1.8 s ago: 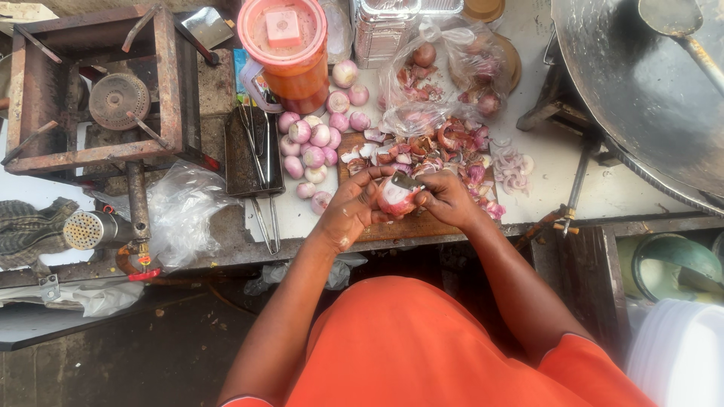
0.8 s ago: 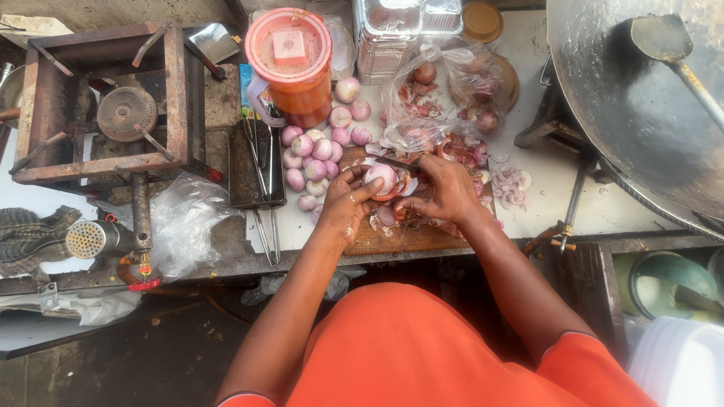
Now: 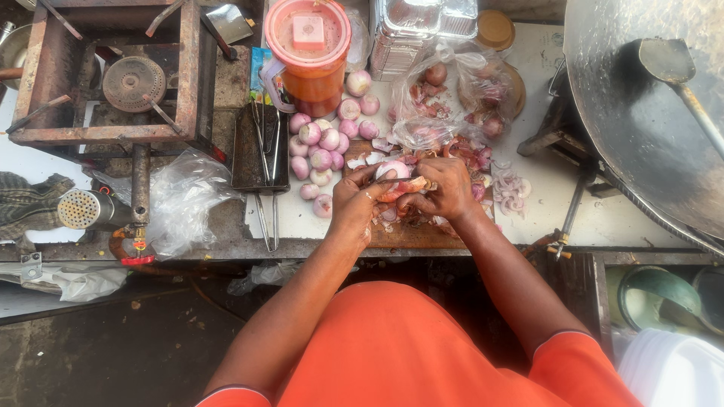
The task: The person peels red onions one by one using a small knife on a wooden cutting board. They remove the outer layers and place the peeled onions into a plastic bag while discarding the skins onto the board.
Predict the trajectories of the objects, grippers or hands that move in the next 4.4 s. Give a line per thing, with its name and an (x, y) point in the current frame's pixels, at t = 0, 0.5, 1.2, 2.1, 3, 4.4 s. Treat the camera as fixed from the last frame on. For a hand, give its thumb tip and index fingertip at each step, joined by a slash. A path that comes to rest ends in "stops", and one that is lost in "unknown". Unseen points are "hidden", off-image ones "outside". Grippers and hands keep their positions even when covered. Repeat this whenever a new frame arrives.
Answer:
small knife: (396, 181) (394, 201) (390, 154) (377, 211) (464, 191) (387, 198)
red onion: (393, 175) (378, 167) (376, 172) (365, 160) hidden (391, 117)
red onion: (434, 74) (434, 74) (434, 74) (434, 74) (434, 74) (336, 200)
left hand: (392, 175)/(391, 166) (365, 164)/(370, 162) (364, 160)/(384, 161) (355, 146)/(371, 154) (389, 115)/(395, 100) (353, 210)/(333, 180)
right hand: (397, 200)/(425, 182) (403, 204)/(420, 197) (389, 195)/(415, 169) (393, 219)/(411, 203) (453, 215)/(464, 207) (398, 207)/(395, 197)

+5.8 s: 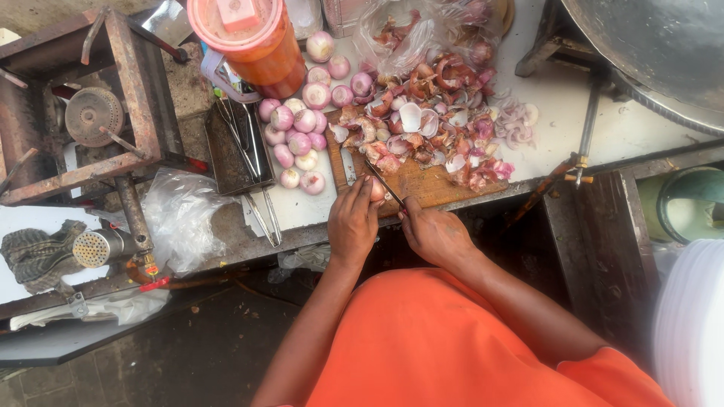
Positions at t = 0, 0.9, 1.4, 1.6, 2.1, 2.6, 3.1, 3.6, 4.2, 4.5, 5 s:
small knife: (385, 185) (416, 191) (408, 198) (391, 192) (379, 187) (393, 206) (399, 179) (375, 184) (384, 184) (389, 174) (387, 185)
red onion: (374, 190) (366, 194) (365, 190) (368, 192) (372, 192) (365, 188) (361, 195) (366, 206) stops
left hand: (378, 201)/(369, 179) (375, 203)/(367, 177) (371, 202)/(362, 170) (375, 204)/(363, 183) (377, 201)/(368, 182) (368, 199)/(355, 178) (367, 216)/(352, 178) (375, 230)/(365, 188) (373, 223)/(367, 182) (368, 224)/(363, 184) (374, 226)/(367, 181)
right hand: (403, 217)/(412, 210) (432, 214)/(443, 210) (424, 229)/(432, 223) (408, 225)/(417, 218) (397, 216)/(406, 211) (419, 233)/(419, 215) (412, 204)/(411, 195) (376, 225)/(394, 188) (376, 222)/(392, 193) (373, 214)/(387, 193) (382, 220)/(387, 195)

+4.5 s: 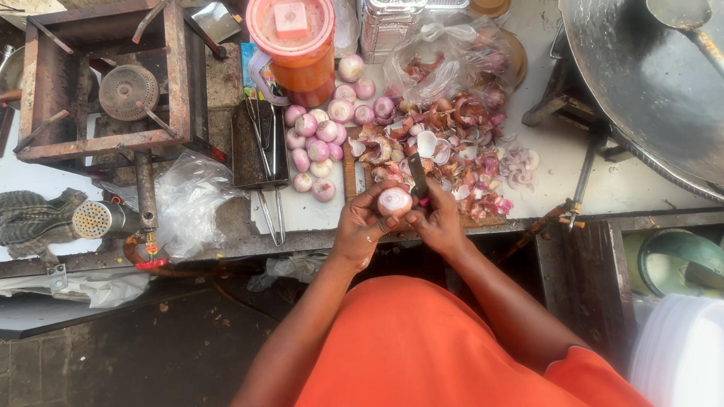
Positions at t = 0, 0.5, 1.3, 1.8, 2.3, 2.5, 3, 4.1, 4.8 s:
small knife: (419, 179) (418, 187) (404, 198) (401, 190) (403, 175) (398, 166) (387, 202) (380, 176) (390, 167)
red onion: (394, 202) (404, 199) (399, 206) (395, 197) (368, 173) (377, 180) (376, 182) (389, 187) (334, 160)
left hand: (395, 220)/(394, 184) (403, 221)/(400, 180) (392, 203)/(397, 187) (385, 193)/(389, 182) (358, 171)/(357, 159) (370, 177)/(369, 163) (366, 176)/(375, 171) (379, 187)/(386, 175) (340, 168)/(325, 156)
right hand: (400, 211)/(411, 197) (412, 216)/(413, 198) (403, 220)/(414, 203) (397, 206)/(410, 199) (404, 194)/(423, 189) (398, 199)/(424, 177) (381, 213)/(403, 192) (387, 208)/(412, 182) (403, 190)/(417, 179)

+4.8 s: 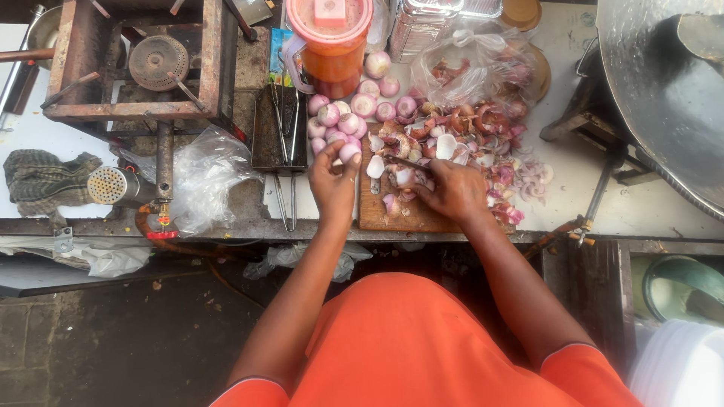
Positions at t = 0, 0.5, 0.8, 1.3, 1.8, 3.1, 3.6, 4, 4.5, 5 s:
small knife: (407, 164) (455, 172) (487, 196) (478, 212) (495, 215) (416, 163) (431, 190) (417, 186) (415, 183) (409, 187)
red onion: (350, 154) (357, 95) stops
small red onion: hidden hidden hidden hidden hidden (387, 176) (406, 184) stops
left hand: (359, 159)/(345, 146) (407, 145)/(405, 127) (616, 313)/(645, 295) (469, 66)/(480, 59) (439, 89)/(436, 83) (394, 183)/(384, 161) (408, 195)/(402, 172) (407, 193)/(404, 174) (405, 192)/(406, 174) (398, 192)/(402, 175)
right hand: (418, 188)/(433, 179) (451, 201)/(456, 195) (478, 222)/(478, 215) (480, 236)/(480, 223) (493, 237)/(494, 227) (432, 184)/(432, 173) (437, 224)/(446, 218) (426, 221)/(434, 212) (423, 215)/(432, 212) (418, 214)/(427, 206)

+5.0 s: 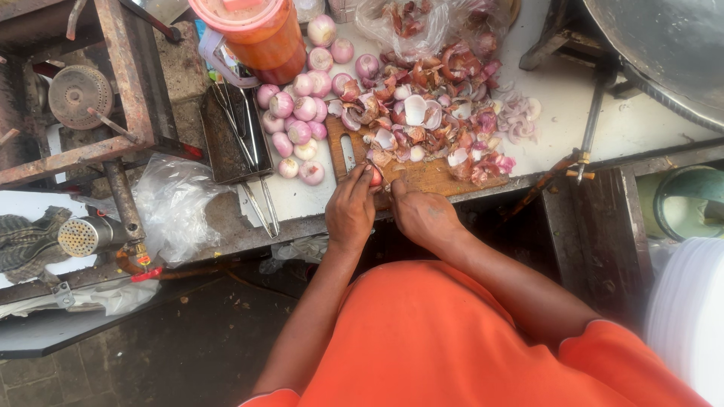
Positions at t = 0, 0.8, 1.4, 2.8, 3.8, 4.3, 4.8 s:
small knife: (381, 177) (406, 188) (388, 178) (400, 183) (405, 199) (401, 199) (373, 200)
small red onion: (373, 176) (374, 168) (375, 176) (387, 205) (392, 220) (385, 208) (377, 217)
left hand: (369, 187)/(368, 169) (379, 179)/(369, 160) (382, 188)/(366, 166) (390, 227)/(384, 187) (386, 244)/(387, 195) (385, 229)/(381, 189) (371, 219)/(380, 195)
right hand: (396, 204)/(405, 193) (424, 218)/(430, 209) (405, 212)/(415, 206) (398, 228)/(419, 189) (408, 243)/(410, 203) (400, 219)/(399, 207) (390, 215)/(402, 198)

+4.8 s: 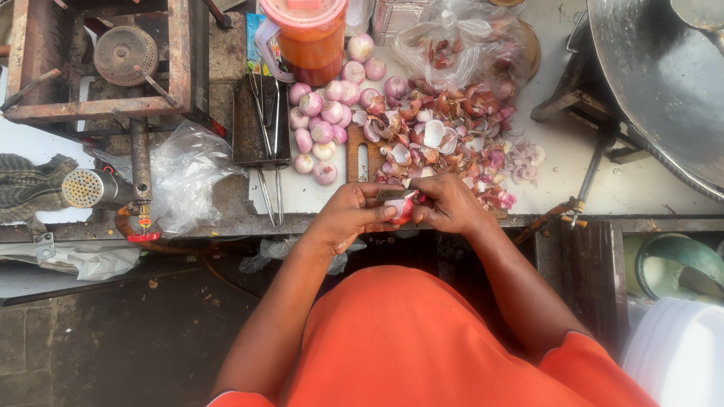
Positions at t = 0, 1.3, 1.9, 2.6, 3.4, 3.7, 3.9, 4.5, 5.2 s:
small knife: (396, 194) (391, 179) (391, 200) (404, 188) (393, 196) (404, 160) (387, 170) (387, 189) (394, 185)
small red onion: (399, 209) (394, 189) (391, 180) (400, 192) (367, 162) (384, 174) (392, 183) (383, 173) (351, 153)
left hand: (395, 209)/(404, 191) (389, 191)/(398, 172) (384, 180)/(394, 165) (394, 191)/(404, 176) (361, 160)/(365, 146) (372, 171)/(384, 163) (379, 179)/(394, 168) (373, 171)/(384, 162) (339, 150)/(351, 150)
right hand: (412, 209)/(420, 198) (401, 211)/(414, 174) (398, 208)/(412, 187) (411, 198)/(421, 182) (409, 199)/(432, 190) (403, 199)/(424, 165) (396, 205)/(413, 166) (389, 196)/(407, 181) (403, 191)/(424, 182)

